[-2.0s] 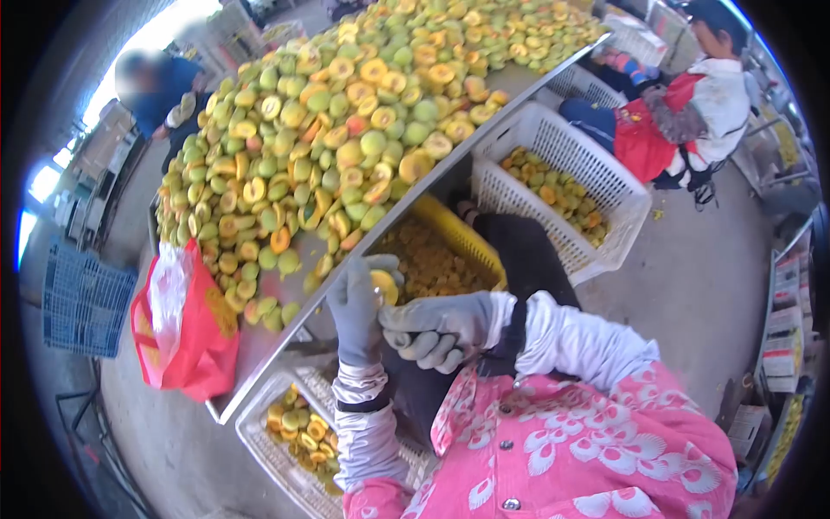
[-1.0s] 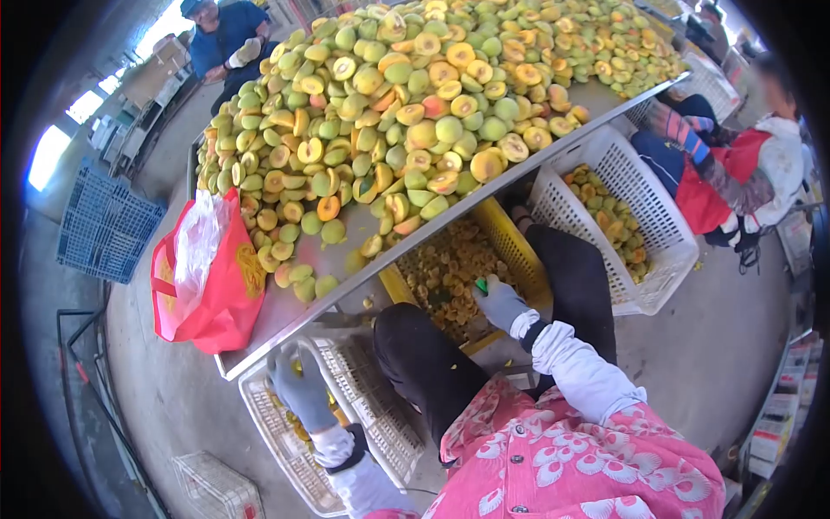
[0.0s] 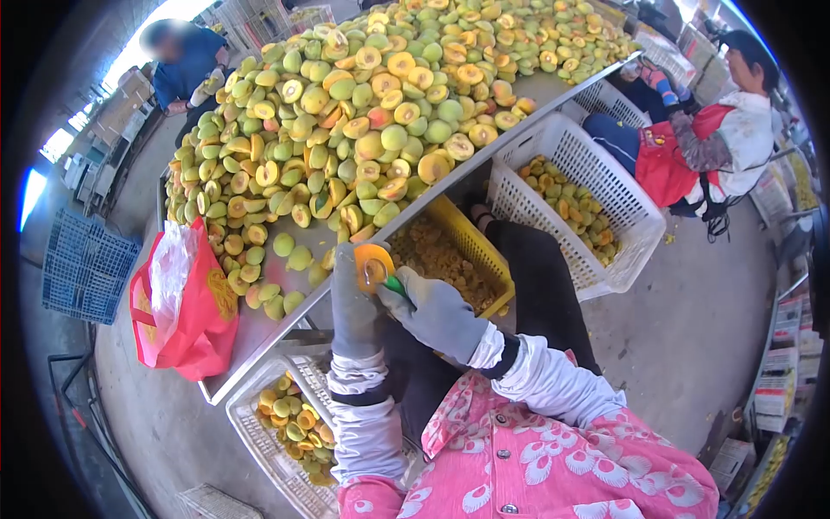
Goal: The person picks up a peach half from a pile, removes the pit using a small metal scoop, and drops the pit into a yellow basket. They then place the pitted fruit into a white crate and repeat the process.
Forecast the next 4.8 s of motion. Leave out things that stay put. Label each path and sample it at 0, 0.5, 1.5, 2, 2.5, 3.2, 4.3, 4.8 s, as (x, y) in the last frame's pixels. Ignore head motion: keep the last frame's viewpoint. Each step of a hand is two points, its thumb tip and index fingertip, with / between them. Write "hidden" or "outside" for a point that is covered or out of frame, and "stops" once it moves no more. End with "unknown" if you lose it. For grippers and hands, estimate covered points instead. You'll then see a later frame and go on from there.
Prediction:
green-handled metal pitting scoop: (390, 282) (395, 297) (434, 298) (420, 274) (398, 305) (406, 303) (438, 300) (386, 279)
orange peach half: (372, 263) (398, 284) hidden hidden hidden hidden hidden hidden
yellow-green peach half: (301, 215) (301, 215) (301, 215) (302, 209) (379, 295) (407, 293) hidden hidden
pale yellow peach half: hidden hidden hidden hidden hidden hidden (319, 236) (349, 264)
left hand: (338, 252)/(371, 242) (358, 276)/(387, 248) (271, 321)/(251, 313) (288, 215)/(303, 204) (337, 281)/(383, 256) (379, 272)/(415, 266) (317, 256)/(305, 240) (324, 252)/(354, 243)
right hand: (384, 293)/(401, 290) (395, 314)/(410, 348) (430, 304)/(439, 299) (414, 284)/(419, 282) (390, 318)/(402, 310) (413, 308)/(425, 347) (430, 306)/(440, 301) (380, 289)/(386, 283)

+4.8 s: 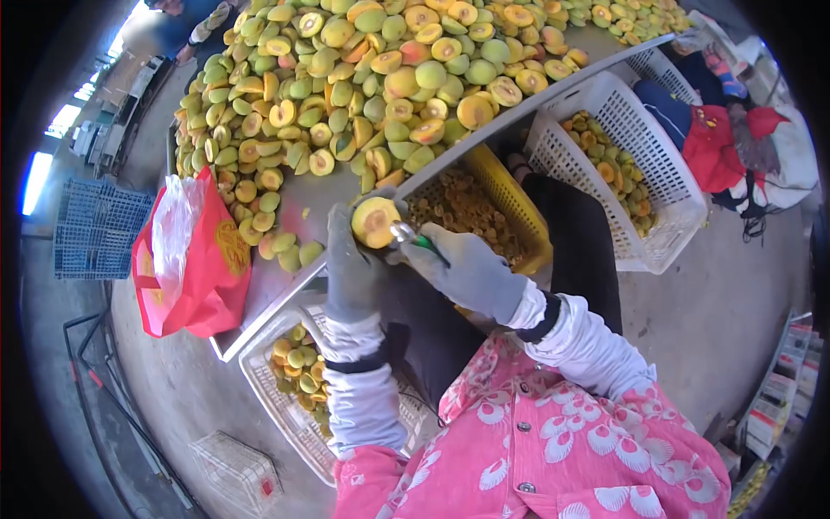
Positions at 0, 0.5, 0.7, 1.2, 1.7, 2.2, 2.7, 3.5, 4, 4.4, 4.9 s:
green-handled metal pitting scoop: (419, 240) (410, 301) (419, 300) (428, 273) (441, 255) (476, 236) (467, 232) (425, 310) (442, 299) (446, 269) (490, 237)
pale yellow peach half: (375, 222) (383, 289) (403, 283) (424, 257) (414, 264) (287, 340) hidden hidden hidden hidden hidden
pale green peach half: (322, 162) (322, 162) (322, 162) (322, 162) (322, 162) (322, 162) (342, 169) (405, 295) (435, 269) (414, 255) hidden
left hand: (345, 208)/(382, 196) (342, 288)/(379, 258) (361, 268)/(399, 256) (384, 245)/(432, 231) (380, 247)/(407, 235) (290, 325)/(274, 319) (341, 175)/(330, 160) (363, 282)/(415, 264) (415, 243)/(444, 252) (398, 240)/(423, 227) (313, 317)/(309, 313)
right hand: (411, 253)/(418, 244) (401, 316)/(412, 298) (410, 316)/(421, 306) (435, 271)/(447, 313) (440, 271)/(450, 256) (469, 242)/(482, 238) (460, 241)/(468, 240) (415, 321)/(426, 321) (442, 300)/(453, 344) (443, 277)/(451, 308) (482, 243)/(494, 241)

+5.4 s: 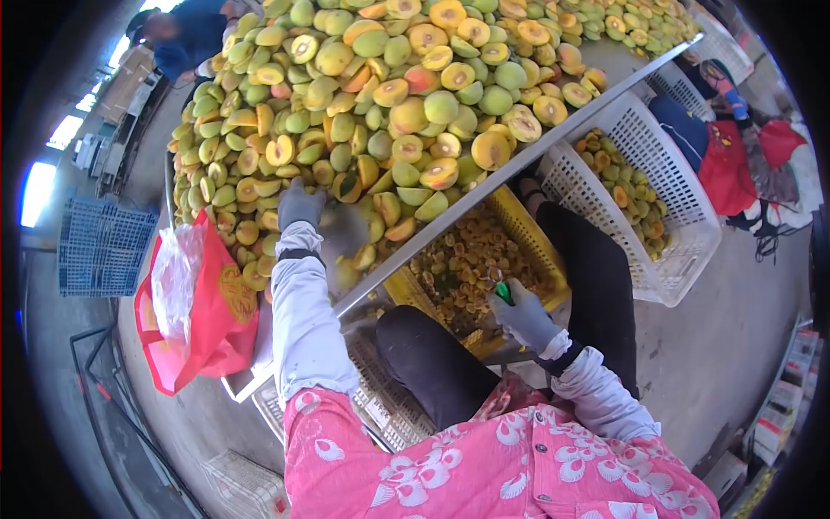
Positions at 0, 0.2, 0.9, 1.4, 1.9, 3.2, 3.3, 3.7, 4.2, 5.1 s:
green-handled metal pitting scoop: (502, 289) (479, 282) (456, 374) (464, 405) (479, 391) (488, 275) (480, 286) (470, 282) (444, 362) (463, 354)
yellow-green peach half: hidden (316, 202) (437, 384) (457, 397) (476, 368) hidden hidden hidden hidden hidden
golden peach half: hidden (344, 222) (344, 222) (344, 222) (344, 222) (344, 222) (344, 222) (351, 235) (423, 365) (451, 353)
left hand: (322, 186)/(302, 181) (333, 197)/(317, 193) (384, 394)/(435, 339) (420, 383)/(456, 365) (459, 343)/(494, 339) (288, 370)/(266, 368) (313, 293)/(284, 280) (347, 226)/(349, 215) (368, 358)/(427, 329) (405, 342)/(445, 303)
right hand: (490, 297)/(493, 300) (472, 295)/(476, 295) (447, 396)/(455, 369) (449, 420)/(448, 426) (484, 390)/(493, 433) (482, 281)/(494, 282) (478, 288)/(482, 294) (467, 294)/(470, 291) (436, 378)/(447, 356) (456, 371)/(460, 351)

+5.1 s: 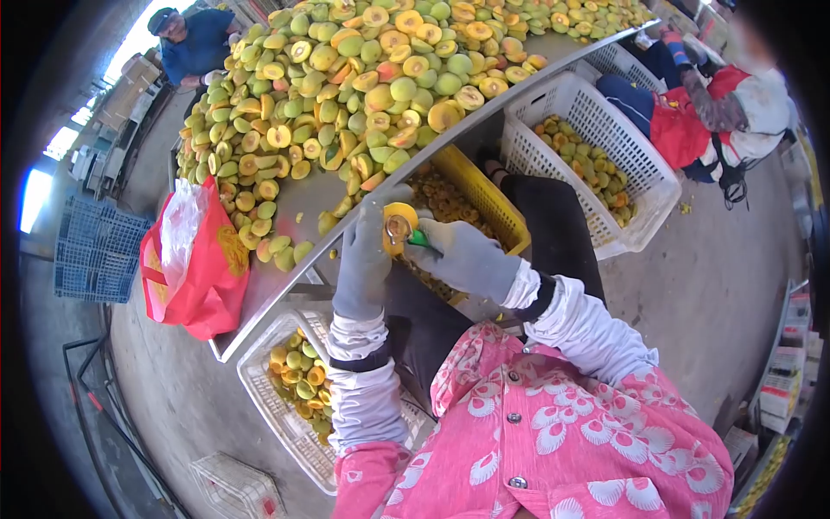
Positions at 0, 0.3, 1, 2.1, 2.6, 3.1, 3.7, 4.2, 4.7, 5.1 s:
green-handled metal pitting scoop: (414, 236) (415, 239) (418, 242) (442, 213) (462, 225) (459, 233) (393, 229) (401, 274) (451, 250) (456, 244)
golden peach half: (399, 223) (389, 209) (401, 225) (397, 218) (290, 330) hidden hidden hidden hidden hidden
yellow peach half: (301, 169) (301, 169) (301, 169) (301, 169) (301, 169) (322, 184) (369, 220) (387, 253) (351, 306) hidden
left hand: (361, 202)/(394, 189) (364, 205)/(388, 187) (360, 215)/(390, 185) (370, 207)/(397, 197) (298, 316)/(277, 309) (307, 165)/(299, 178) (363, 198)/(367, 202) (327, 226)/(385, 230) (338, 288)/(336, 287) (357, 155)/(341, 142)
right hand: (407, 246)/(413, 241) (404, 248)/(413, 260) (405, 254)/(411, 277) (431, 225)/(436, 231) (456, 234)/(467, 228) (450, 238)/(457, 240) (386, 238)/(395, 233) (390, 283)/(408, 311) (447, 254)/(456, 281) (445, 242)/(446, 264)

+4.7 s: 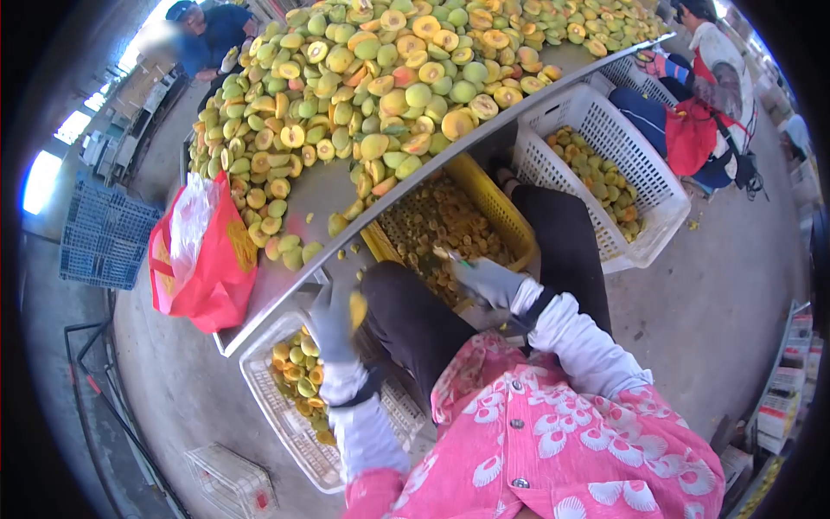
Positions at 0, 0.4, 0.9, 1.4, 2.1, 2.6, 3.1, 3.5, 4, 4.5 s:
green-handled metal pitting scoop: (459, 259) (464, 253) (433, 223) (423, 265) (431, 292) (434, 281) (466, 256) (434, 253) (449, 241) (459, 218)
large orange peach half: (373, 145) (376, 135) (374, 179) (402, 248) (424, 271) (439, 268) (404, 243) (416, 241) (419, 244) (413, 259)
left hand: (345, 291)/(343, 289) (370, 160)/(355, 145) (357, 178)/(375, 171) (364, 234)/(396, 205) (393, 239)/(425, 234) (420, 235)/(448, 240) (378, 230)/(399, 213) (385, 226)/(412, 213) (397, 232)/(411, 219) (405, 250)/(401, 241)
right hand: (455, 263)/(462, 290) (453, 250)/(453, 272) (421, 227)/(430, 244) (411, 276)/(429, 270) (421, 296)/(437, 330) (434, 284)/(453, 325) (462, 240)/(456, 274) (425, 262)/(430, 237) (452, 249)/(462, 235) (457, 235)/(464, 231)

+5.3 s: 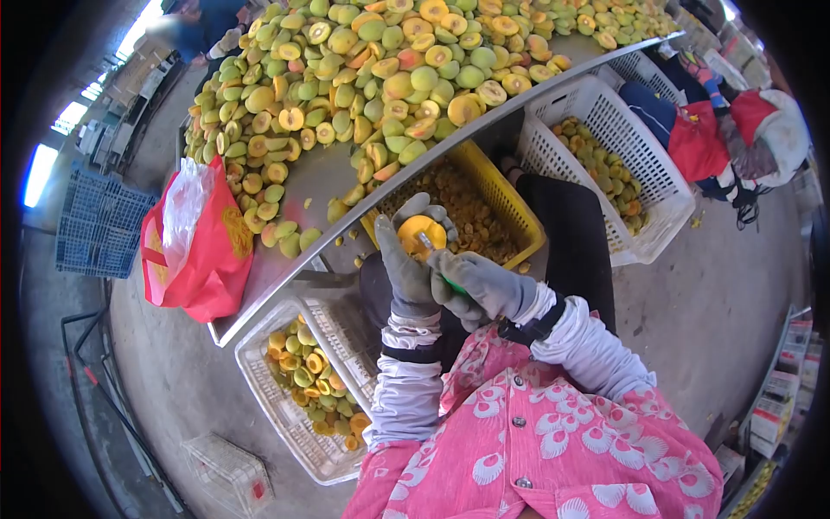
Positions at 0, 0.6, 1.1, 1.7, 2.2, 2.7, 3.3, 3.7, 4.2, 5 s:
green-handled metal pitting scoop: (434, 256) (467, 230) (476, 232) (430, 228) (422, 245) (424, 257) (432, 252) (444, 247) (446, 232) (474, 234)
orange-yellow peach half: hidden hidden hidden (358, 175) (403, 225) (411, 231) (424, 225) (427, 217) (440, 213) hidden
left hand: (375, 221)/(424, 201) (400, 202)/(406, 206) (377, 155)/(375, 130) (352, 170)/(359, 163) (364, 214)/(404, 204) (374, 213)/(408, 206) (384, 200)/(429, 199) (416, 187)/(437, 205) (400, 189)/(441, 191) (292, 287)/(278, 280)
right hand: (440, 259)/(443, 303) (474, 218)/(472, 256) (466, 236)/(471, 247) (424, 236)/(429, 237) (412, 260)/(427, 249) (413, 273)/(424, 260) (425, 263)/(431, 249) (431, 259)/(447, 289) (448, 236)/(460, 270) (468, 237)/(480, 236)

